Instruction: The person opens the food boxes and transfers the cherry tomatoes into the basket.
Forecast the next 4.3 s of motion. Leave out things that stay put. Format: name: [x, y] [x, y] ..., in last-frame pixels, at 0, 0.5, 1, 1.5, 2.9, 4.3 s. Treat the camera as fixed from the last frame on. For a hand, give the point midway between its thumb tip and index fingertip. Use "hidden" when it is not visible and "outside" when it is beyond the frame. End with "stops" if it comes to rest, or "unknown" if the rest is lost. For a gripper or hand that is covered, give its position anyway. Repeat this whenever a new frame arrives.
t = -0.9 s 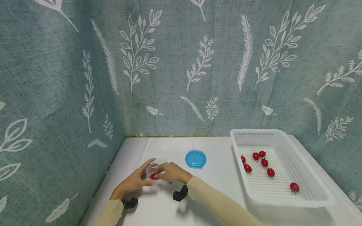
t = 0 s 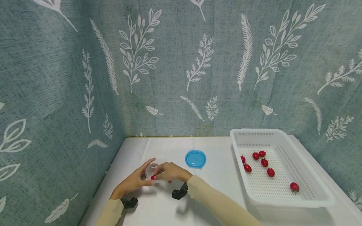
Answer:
red cherry tomato: [154, 177] [154, 176] [157, 174] [162, 168] [195, 157] [243, 158]
right hand: [150, 177] [150, 177] [152, 174] [157, 170] [189, 158] [236, 158]

